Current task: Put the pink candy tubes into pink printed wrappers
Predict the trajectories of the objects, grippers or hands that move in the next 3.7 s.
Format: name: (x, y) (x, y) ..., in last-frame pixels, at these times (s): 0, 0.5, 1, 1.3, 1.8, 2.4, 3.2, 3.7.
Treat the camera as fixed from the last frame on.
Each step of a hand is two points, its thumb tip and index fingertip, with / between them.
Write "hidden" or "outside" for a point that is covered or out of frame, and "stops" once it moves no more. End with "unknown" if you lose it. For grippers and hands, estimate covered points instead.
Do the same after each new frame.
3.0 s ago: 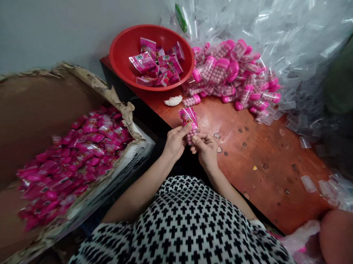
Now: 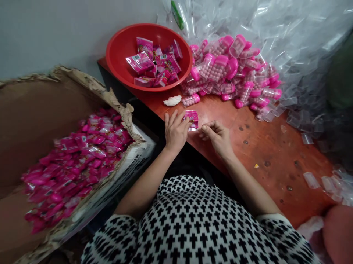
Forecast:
pink-capped candy tube: (191, 100) (191, 100) (206, 102) (214, 109) (194, 130) (193, 130) (195, 127) (196, 130)
pink printed wrapper: (191, 120) (187, 117) (174, 124) (174, 119) (177, 117) (182, 111) (191, 109) (192, 117)
left hand: (191, 124)/(193, 120) (191, 123)/(190, 127) (179, 123)/(178, 126) (176, 115)/(176, 119) (179, 114)/(180, 118) (186, 114)/(188, 120) (197, 117)/(195, 124) (201, 128)/(199, 132)
right hand: (203, 126)/(204, 129) (192, 121)/(193, 116) (201, 109)/(200, 107) (213, 110)/(217, 105) (192, 137)/(195, 133) (190, 136)/(194, 132) (194, 131)/(198, 128) (195, 130)/(202, 127)

